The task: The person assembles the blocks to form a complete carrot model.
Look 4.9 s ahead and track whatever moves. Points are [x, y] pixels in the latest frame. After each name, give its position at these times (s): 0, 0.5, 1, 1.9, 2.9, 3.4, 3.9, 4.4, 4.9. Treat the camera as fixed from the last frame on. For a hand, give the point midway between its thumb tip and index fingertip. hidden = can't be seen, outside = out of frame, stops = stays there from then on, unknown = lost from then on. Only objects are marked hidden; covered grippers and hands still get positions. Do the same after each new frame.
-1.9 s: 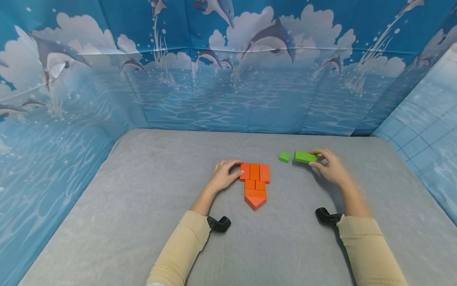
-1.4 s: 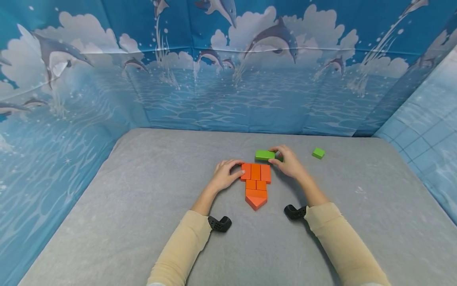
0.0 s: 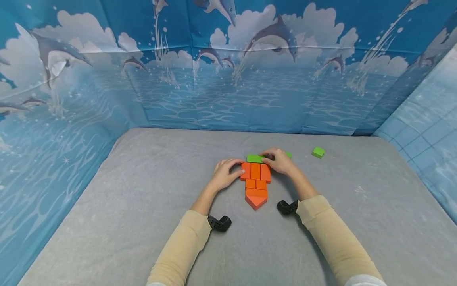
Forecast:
small green square block: [288, 156] [288, 156] [287, 156] [286, 157] [286, 157] [285, 156] [271, 155] [267, 155] [266, 155]
right hand: [268, 157] [267, 159] [271, 154] [294, 156] [293, 156] [290, 156] [278, 154] [273, 154] [273, 154]

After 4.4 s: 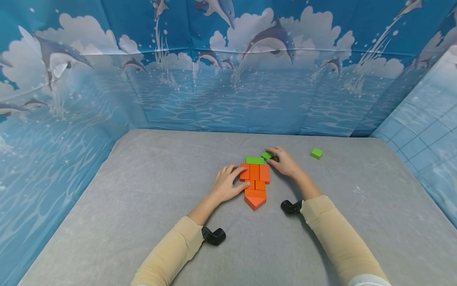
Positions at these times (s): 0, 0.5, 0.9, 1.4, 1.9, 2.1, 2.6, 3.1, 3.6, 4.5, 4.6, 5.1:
small green square block: [316, 153] [316, 153] [316, 153] [316, 153] [317, 153] [317, 153] [317, 154] [294, 147] [262, 146] [246, 150] stops
right hand: [272, 154] [272, 154] [271, 155] [301, 146] [327, 153] [328, 153] [327, 154] [304, 146] [271, 144] [255, 150] stops

